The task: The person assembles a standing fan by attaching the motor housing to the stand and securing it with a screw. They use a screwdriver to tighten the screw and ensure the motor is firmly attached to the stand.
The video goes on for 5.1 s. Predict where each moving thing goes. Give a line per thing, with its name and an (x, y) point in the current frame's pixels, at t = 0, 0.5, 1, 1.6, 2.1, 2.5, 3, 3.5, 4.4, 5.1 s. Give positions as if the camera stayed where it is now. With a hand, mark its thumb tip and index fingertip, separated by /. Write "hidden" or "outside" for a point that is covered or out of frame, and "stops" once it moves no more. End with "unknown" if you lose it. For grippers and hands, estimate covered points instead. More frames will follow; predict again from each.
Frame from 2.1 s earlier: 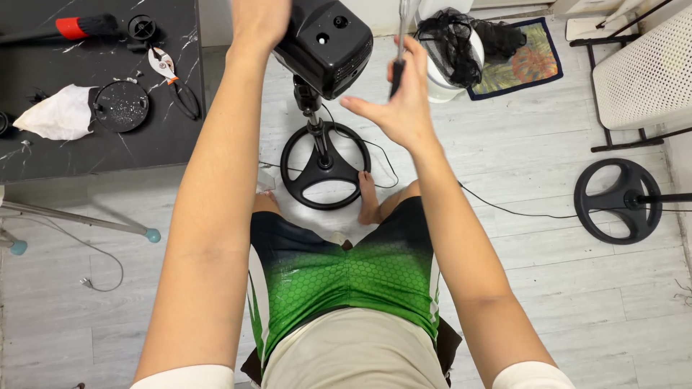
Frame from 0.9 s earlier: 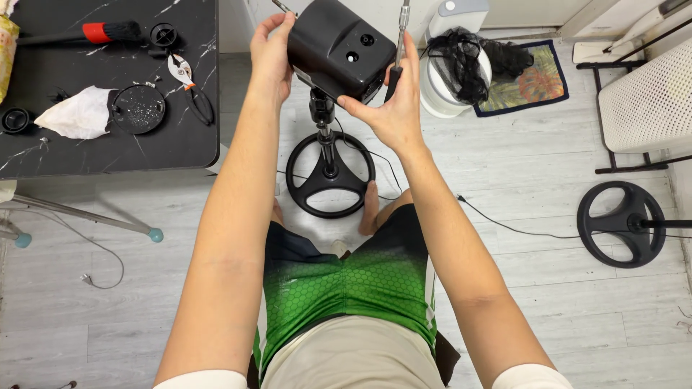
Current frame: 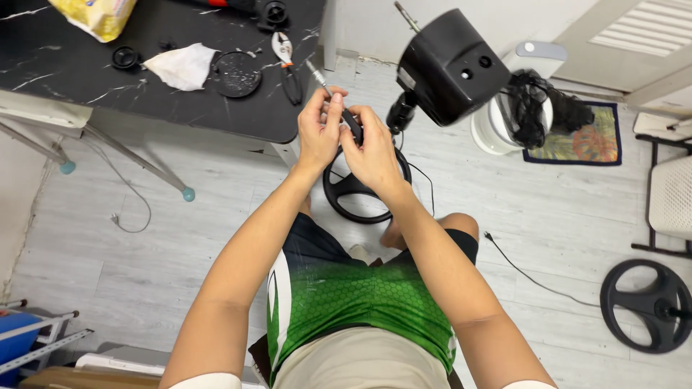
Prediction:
screwdriver with black handle: (336, 102) (267, 115) stops
black fan motor housing on stand: (452, 67) (452, 67) (452, 67) (452, 67) (452, 67) (452, 67) (452, 67) (452, 67) (452, 67) (469, 64)
round black control knob: (165, 45) (165, 45) (165, 45) (165, 45) (165, 45) (165, 45) (182, 55) (197, 63) (408, 61) (507, 61)
left hand: (339, 98)/(343, 98) (267, 112)/(234, 97) (270, 118)/(258, 96) (271, 103)/(264, 86) (285, 77)/(280, 71) (241, 73)/(227, 61) (196, 89)/(173, 65) (210, 95)/(180, 66) (411, 96)/(411, 45) (490, 105)/(482, 53)
right hand: (342, 126)/(348, 114) (284, 124)/(281, 113) (282, 124)/(278, 108) (275, 115)/(274, 99) (291, 89)/(290, 73) (251, 79)/(241, 64) (205, 83)/(190, 69) (207, 71)/(201, 62) (406, 73)/(408, 60) (506, 61)/(504, 56)

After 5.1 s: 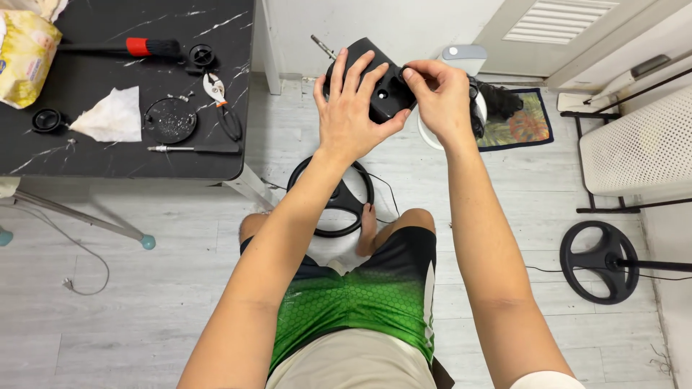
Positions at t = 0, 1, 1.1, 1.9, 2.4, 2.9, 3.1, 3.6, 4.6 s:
round black control knob: (404, 76) (411, 83) (410, 84) (386, 76) stops
left hand: (403, 115)/(384, 68) (401, 115)/(386, 69) (401, 114)/(387, 66) (260, 126)/(249, 92) (189, 153)/(167, 123) (190, 154)/(173, 133) (197, 152)/(171, 127) (205, 148)/(168, 124) (205, 152)/(177, 120)
right hand: (408, 72)/(407, 67) (393, 75)/(405, 78) (394, 76)/(405, 76) (258, 111)/(249, 96) (187, 144)/(176, 125) (186, 155)/(177, 138) (193, 159)/(179, 142) (189, 160)/(182, 125) (196, 155)/(180, 135)

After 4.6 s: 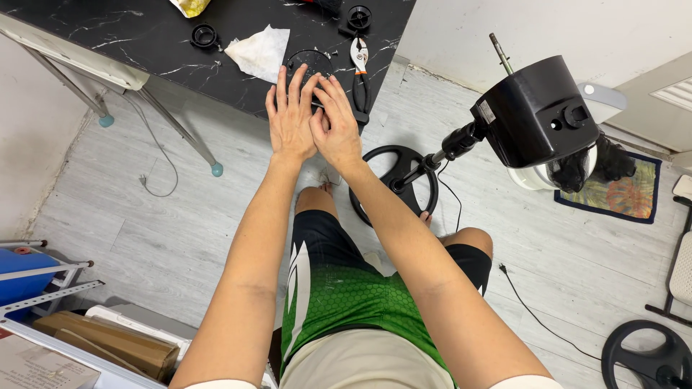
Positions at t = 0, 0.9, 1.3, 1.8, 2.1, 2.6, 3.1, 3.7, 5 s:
black fan motor housing on stand: (535, 112) (535, 112) (535, 112) (535, 112) (544, 104) (546, 104) (546, 98) (548, 99) (542, 100)
small black oscillation pin knob: (347, 32) (354, 37) (357, 21) (450, 43) (568, 86) (575, 115) (575, 118) hidden (585, 113)
left hand: (322, 112)/(315, 73) (346, 45)/(343, 27) (346, 39)/(335, 4) (431, 61)/(435, 34) (537, 127)/(549, 70) (551, 162)/(564, 86) (549, 150)/(581, 97) (542, 147)/(570, 92) (499, 129)/(519, 81)
right hand: (319, 112)/(315, 88) (354, 44)/(361, 46) (357, 32)/(366, 33) (446, 48)/(463, 35) (554, 94)/(571, 74) (563, 121)/(575, 104) (561, 116)/(569, 108) (533, 128)/(559, 105) (546, 100)/(582, 89)

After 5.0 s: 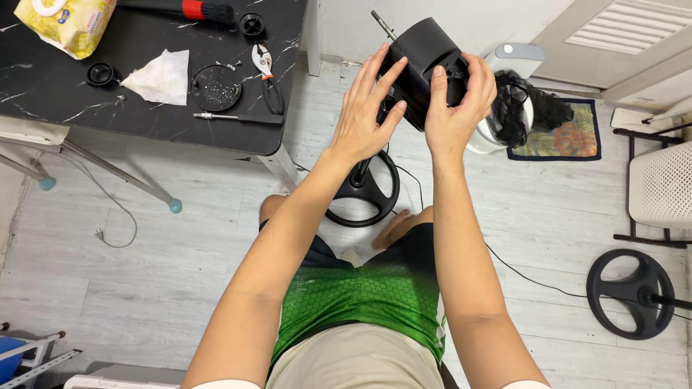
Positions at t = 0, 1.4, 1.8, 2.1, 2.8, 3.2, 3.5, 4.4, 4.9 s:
left hand: (402, 105)/(402, 58) (347, 100)/(350, 73) (310, 115)/(318, 90) (298, 120)/(302, 93) (288, 129)/(283, 106) (264, 128)/(258, 96) (212, 99)/(188, 60) outside outside
right hand: (435, 70)/(463, 53) (353, 104)/(353, 91) (321, 115)/(316, 98) (307, 119)/(300, 100) (289, 138)/(273, 118) (270, 127)/(263, 100) (216, 91)/(218, 40) outside outside

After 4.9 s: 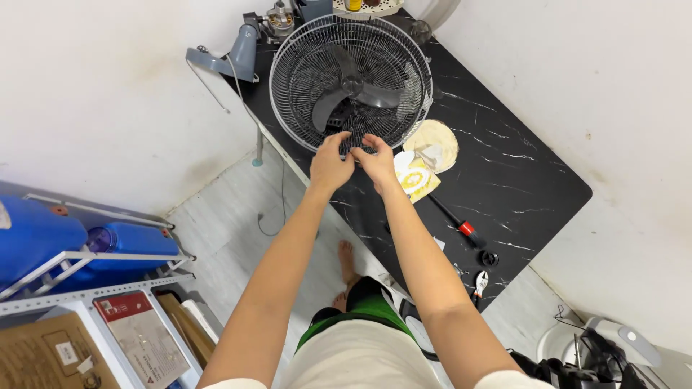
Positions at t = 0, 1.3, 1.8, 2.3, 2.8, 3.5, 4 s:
black vented motor front cover: (344, 121) (342, 125) (354, 108) (412, 135) (500, 259) (590, 368) (589, 329)
left hand: (351, 154)/(347, 133) (331, 142)/(335, 125) (342, 112)/(338, 102) (385, 137)/(403, 110) (468, 244)/(531, 250) outside/(605, 365) (594, 339)/(570, 306)
right hand: (354, 148)/(365, 134) (342, 128)/(345, 135) (361, 111)/(363, 106) (422, 148)/(427, 137) (523, 265)/(537, 255) outside/(608, 379) (581, 371)/(626, 379)

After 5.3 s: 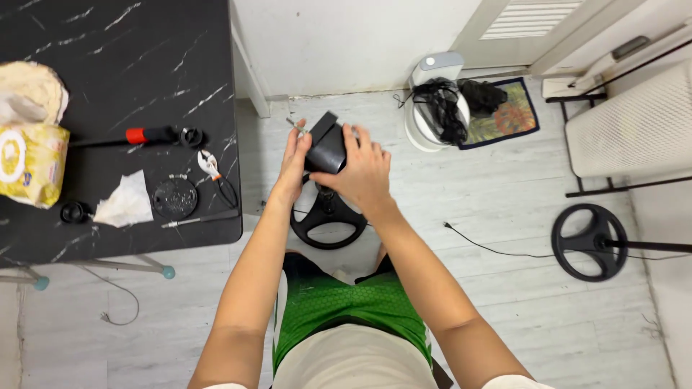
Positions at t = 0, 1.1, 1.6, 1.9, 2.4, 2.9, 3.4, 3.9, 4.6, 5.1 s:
black fan motor housing on stand: (337, 151) (372, 133) (375, 144) (371, 143) (368, 149) (365, 143) (367, 143) (369, 137) (368, 135) (371, 131)
black vented motor front cover: (318, 132) (334, 136) (338, 155) (336, 155) (339, 162) (334, 159) (332, 155) (336, 155) (331, 146) (335, 146)
left hand: (306, 135)/(304, 120) (321, 150)/(321, 130) (328, 168)/(327, 150) (334, 167)/(317, 138) (350, 183)/(326, 135) (345, 181)/(319, 133) (340, 180)/(321, 130) (343, 184)/(322, 135) (353, 187)/(327, 139) (354, 186)/(335, 143)
right hand: (312, 180)/(345, 124) (381, 172)/(408, 111) (399, 160)/(398, 125) (386, 150)/(406, 126) (359, 153)/(381, 125) (354, 152)/(388, 116) (377, 139)/(397, 110) (393, 135)/(392, 114) (381, 165)/(390, 136) (387, 159)/(388, 138)

